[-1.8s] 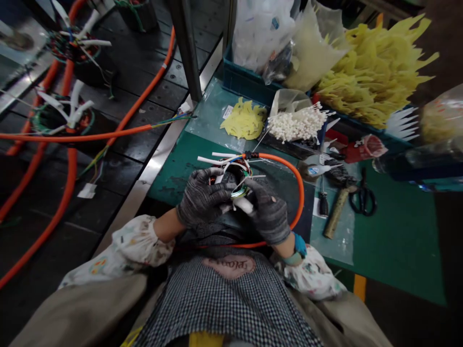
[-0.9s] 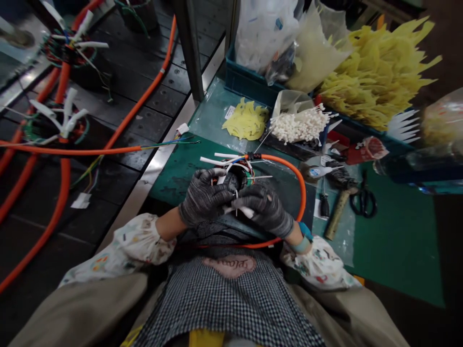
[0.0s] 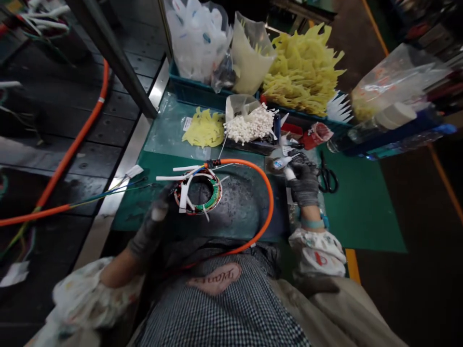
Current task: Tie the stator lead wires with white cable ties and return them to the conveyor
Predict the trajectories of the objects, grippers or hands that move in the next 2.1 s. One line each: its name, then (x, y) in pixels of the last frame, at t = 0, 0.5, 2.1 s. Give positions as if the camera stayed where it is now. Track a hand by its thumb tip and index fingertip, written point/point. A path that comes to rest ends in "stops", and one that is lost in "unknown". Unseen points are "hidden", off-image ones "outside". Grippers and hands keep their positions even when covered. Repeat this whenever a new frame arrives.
stator with orange cable: (198, 191) (202, 188) (230, 189)
small white glue bottle with nozzle: (280, 164) (274, 188) (254, 202)
white cable tie: (206, 214) (204, 209) (242, 227)
left hand: (165, 206)/(182, 180) (195, 185)/(196, 169) (242, 177)/(237, 176)
right hand: (285, 168)/(289, 166) (270, 190)/(268, 187) (245, 202)/(249, 195)

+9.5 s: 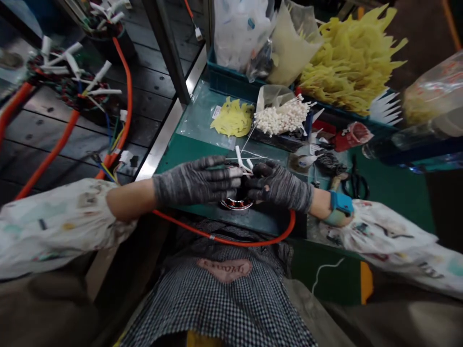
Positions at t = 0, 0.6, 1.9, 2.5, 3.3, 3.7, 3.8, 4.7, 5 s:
stator with orange cable: (237, 188) (238, 186) hidden (237, 184) (236, 188) (235, 187) (233, 186) (238, 204) (245, 206)
right hand: (245, 196)/(248, 195) (283, 197)/(289, 183) unknown

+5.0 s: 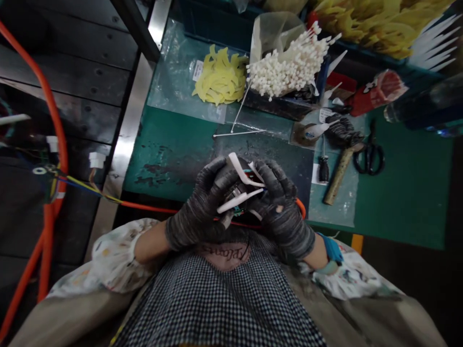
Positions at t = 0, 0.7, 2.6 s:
stator with orange cable: (239, 193) (244, 188) (218, 166)
left hand: (226, 204)/(245, 173) (251, 205)/(238, 171) (208, 197)/(223, 187)
right hand: (247, 198)/(245, 175) (255, 199)/(251, 187) (327, 39)/(331, 41)

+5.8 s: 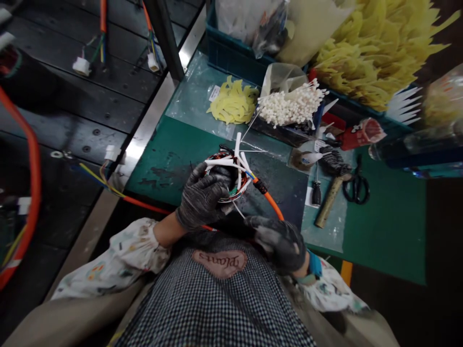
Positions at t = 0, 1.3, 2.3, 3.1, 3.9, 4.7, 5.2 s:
white cable tie: (238, 210) (236, 192) (231, 198) (243, 190) (249, 173) (250, 175) (252, 176)
white cable tie: hidden hidden hidden (236, 148) (229, 212) (224, 203) (227, 200)
left hand: (232, 198)/(227, 196) (230, 197)/(232, 194) (207, 193)/(224, 194) (209, 198)/(210, 192) (217, 203)/(210, 196) (211, 202)/(215, 194) (213, 202)/(212, 194)

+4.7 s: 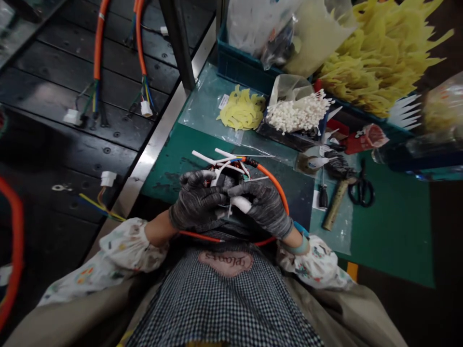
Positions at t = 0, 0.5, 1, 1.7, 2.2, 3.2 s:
stator with orange cable: (229, 188) (231, 189) (222, 182) (211, 182) (223, 173) (230, 195)
small white glue bottle with nozzle: (316, 163) (316, 163) (316, 163) (316, 163) (309, 190) (262, 219)
white cable tie: (256, 179) (258, 181) (245, 179) (241, 176) (249, 170) (263, 214)
white cable tie: (230, 207) (233, 204) (221, 209) (211, 212) (216, 197) (234, 237)
right hand: (235, 196)/(228, 193) (232, 214)/(226, 212) unknown

